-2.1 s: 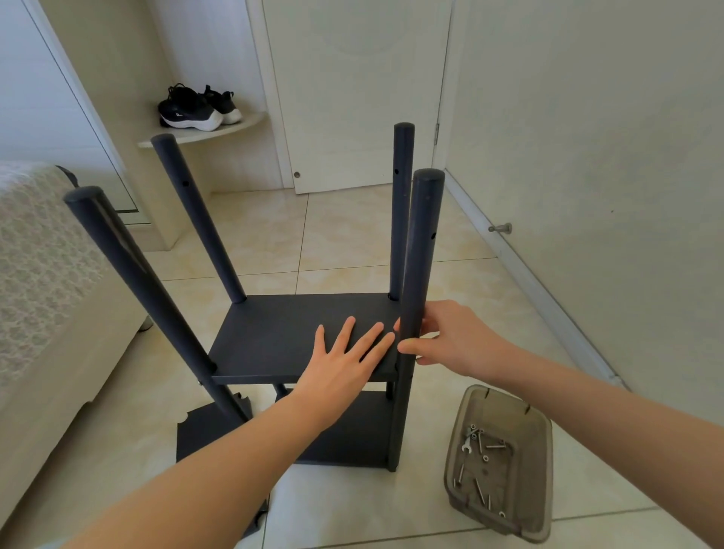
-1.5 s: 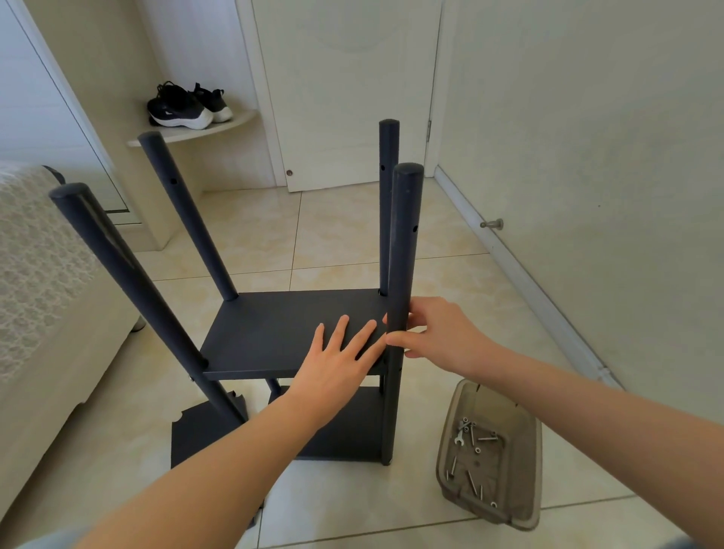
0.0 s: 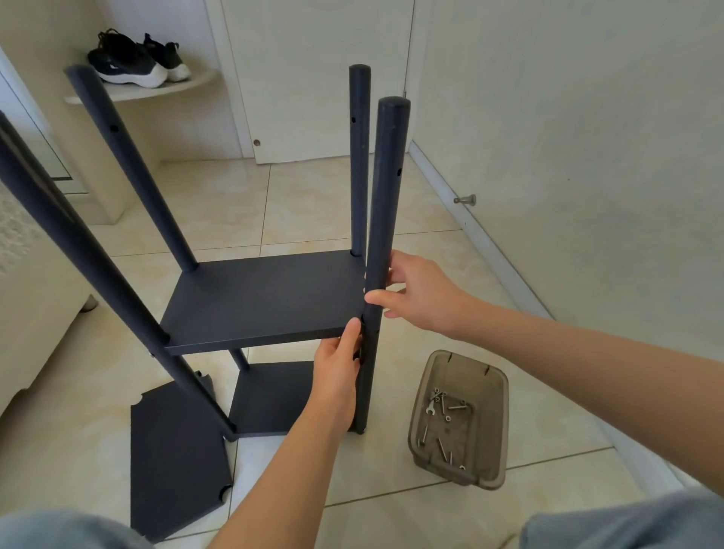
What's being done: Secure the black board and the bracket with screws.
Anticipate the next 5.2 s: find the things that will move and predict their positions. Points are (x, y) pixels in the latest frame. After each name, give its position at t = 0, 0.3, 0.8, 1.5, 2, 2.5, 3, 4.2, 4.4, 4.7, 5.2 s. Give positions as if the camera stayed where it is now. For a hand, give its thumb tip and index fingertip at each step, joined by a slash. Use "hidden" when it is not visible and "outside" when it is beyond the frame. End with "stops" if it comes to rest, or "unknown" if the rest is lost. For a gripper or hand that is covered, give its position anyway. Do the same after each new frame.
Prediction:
black shelf rack with four poles: (271, 299) (278, 295) (282, 300) (288, 301) (291, 300) (286, 300) stops
silver screw: hidden hidden hidden hidden hidden hidden (429, 352) (413, 341) (408, 340) stops
left hand: (356, 321)/(358, 328) (363, 311)/(361, 320) (366, 316)/(354, 319) (361, 321)/(358, 321) (360, 325)/(363, 319) (362, 323)/(369, 317) (362, 323)/(369, 318) (366, 322)/(370, 321) (367, 322)/(370, 321) (368, 323)/(366, 324) (370, 324)/(369, 328)
right hand: (364, 287)/(362, 258) (369, 277)/(369, 249) (402, 298)/(400, 281) (447, 412)/(444, 406) (431, 446)/(423, 439) (447, 423)/(437, 426) (435, 362)/(437, 361) (422, 350)/(416, 347) (415, 347)/(410, 343) (412, 347)/(406, 343) (407, 347)/(407, 342)

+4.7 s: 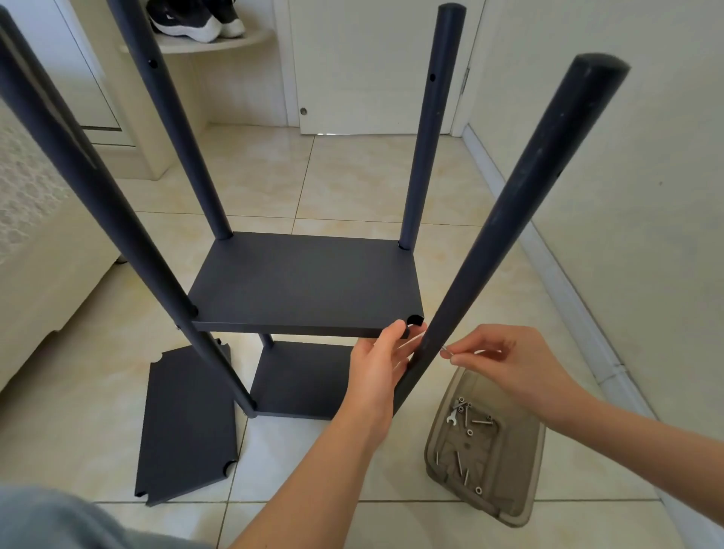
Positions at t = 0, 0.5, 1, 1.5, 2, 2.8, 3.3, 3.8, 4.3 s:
silver screw: (442, 351) (445, 349) (446, 349) (447, 354) (444, 353) (419, 332) (414, 325) stops
left hand: (401, 322)/(399, 322) (403, 324)/(401, 327) (403, 326)/(401, 327) (405, 326)/(403, 328) (404, 326)/(408, 329) (403, 325)/(405, 332) (396, 314)/(397, 327) (395, 318)/(391, 329) (393, 320)/(388, 333)
right hand: (450, 358)/(445, 354) (444, 358)/(445, 352) (443, 354)/(445, 349) (450, 362)/(450, 357) (446, 363)/(448, 358) (431, 351)/(427, 323) (421, 343)/(424, 323) stops

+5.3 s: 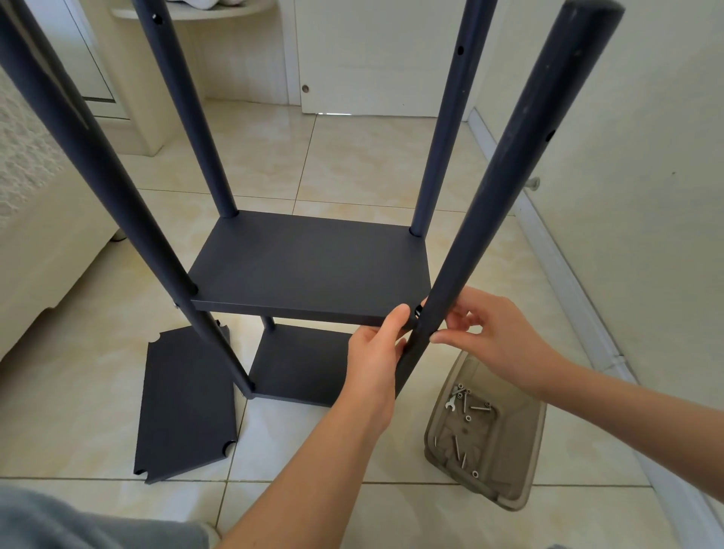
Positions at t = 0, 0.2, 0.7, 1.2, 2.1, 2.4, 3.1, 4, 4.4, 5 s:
black shelf rack with four poles: (313, 264) (313, 264) (311, 263) (309, 264) (309, 265) (309, 265) (323, 265) (336, 265) (331, 263) (314, 259)
left hand: (404, 305)/(406, 320) (404, 305)/(408, 320) (398, 303)/(386, 314) (436, 336)/(409, 303) (427, 330)/(399, 287) (426, 322)/(396, 286) (421, 315)/(391, 291) (421, 316)/(397, 290) (425, 316)/(398, 296) (428, 310)/(414, 285)
right hand: (427, 329)/(426, 313) (426, 328)/(431, 313) (423, 330)/(418, 283) (424, 331)/(419, 283) (410, 289)/(395, 300) (425, 293)/(412, 306) (482, 406)/(481, 412) (478, 414)/(465, 406) (487, 422)/(481, 426) (446, 348)/(442, 348)

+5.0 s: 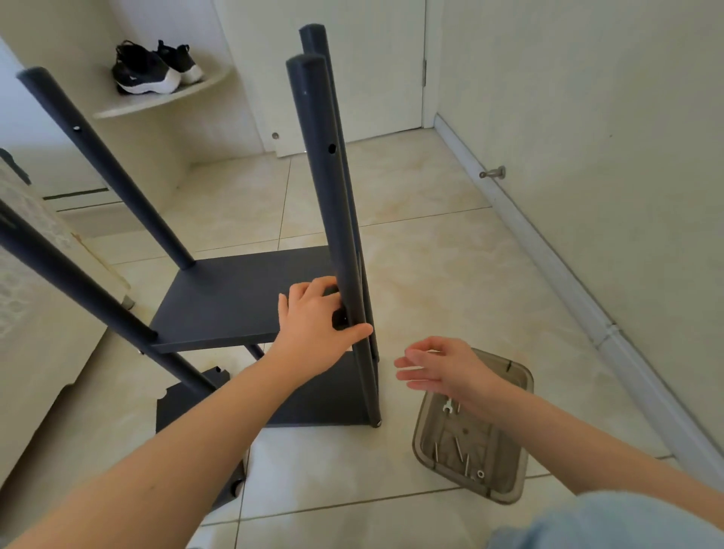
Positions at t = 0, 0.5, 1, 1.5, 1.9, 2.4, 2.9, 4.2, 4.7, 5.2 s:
black shelf rack with four poles: (256, 297) (251, 285) (193, 268) (129, 268) (143, 291) (142, 341) (142, 359) (161, 358) stops
left hand: (369, 321)/(359, 300) (359, 302)/(349, 274) (284, 243)/(279, 228) (183, 229)/(179, 210) (155, 265)/(146, 236) (145, 344)/(132, 311) (147, 378)/(137, 344) (148, 380)/(142, 347) (150, 380)/(144, 349) (152, 376)/(152, 347)
right hand: (404, 352)/(403, 353) (364, 318)/(360, 324) (312, 267)/(309, 274) (234, 243)/(233, 246) (218, 250)/(219, 251) (204, 302)/(205, 300) (193, 328)/(195, 328) (162, 275)/(170, 274) stops

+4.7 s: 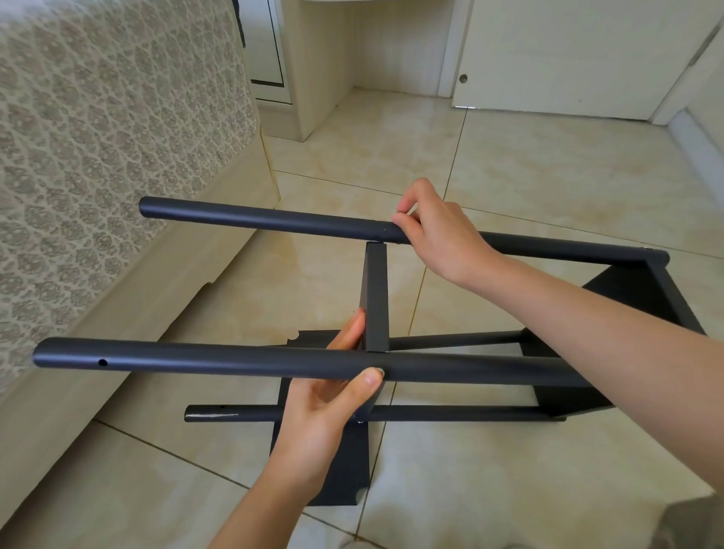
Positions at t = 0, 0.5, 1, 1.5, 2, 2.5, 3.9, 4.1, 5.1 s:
black shelf rack with four poles: (373, 331) (374, 325) (376, 325) (381, 324) (380, 333) (379, 335) (374, 354) stops
small silver nut: hidden hidden hidden hidden (394, 308) (387, 337) hidden hidden hidden
left hand: (382, 374)/(365, 315) (378, 364)/(366, 311) (385, 361)/(365, 317) (385, 362)/(322, 405) (386, 386)/(396, 296) (384, 384)/(389, 305) (381, 416)/(384, 339) (380, 415)/(383, 338) (379, 408)/(385, 333)
right hand: (396, 210)/(402, 212) (396, 215)/(401, 215) (408, 228)/(412, 228) (397, 288)/(403, 291) (394, 303)/(396, 309) (385, 339)/(379, 335) (370, 384)/(376, 389) (364, 384)/(365, 394) (370, 382)/(361, 393)

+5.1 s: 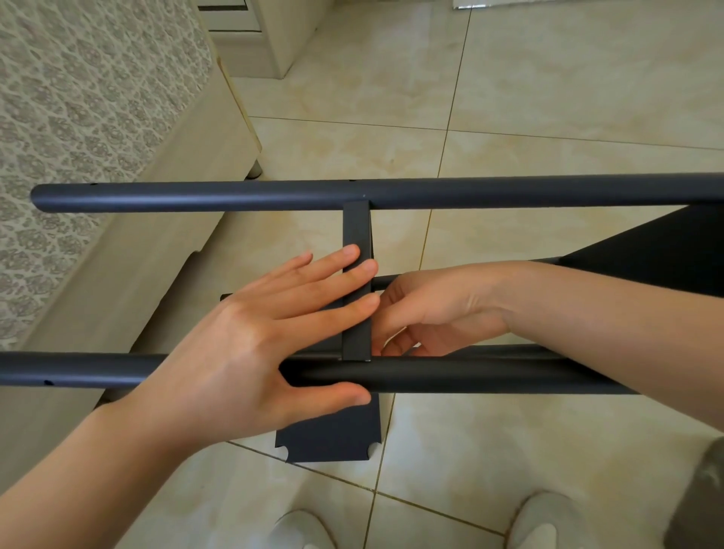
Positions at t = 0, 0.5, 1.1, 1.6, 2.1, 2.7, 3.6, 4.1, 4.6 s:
black shelf rack with four poles: (358, 312) (358, 316) (358, 317) (357, 315) (358, 313) (357, 315) (357, 318) (358, 328) (358, 328)
left hand: (369, 384)/(372, 293) (371, 391)/(373, 299) (371, 393)/(371, 302) (370, 389)/(372, 297) (372, 383)/(372, 294) (372, 389)/(371, 297) (372, 395)/(371, 303) (370, 405)/(373, 312) (371, 406)/(373, 314)
right hand: (364, 348)/(355, 361) (364, 351)/(361, 362) (362, 353)/(359, 362) (362, 353)/(358, 363) (358, 350)/(356, 361) (363, 351)/(360, 364) (361, 355)/(354, 363) (364, 361)/(363, 370) (361, 363)/(360, 372)

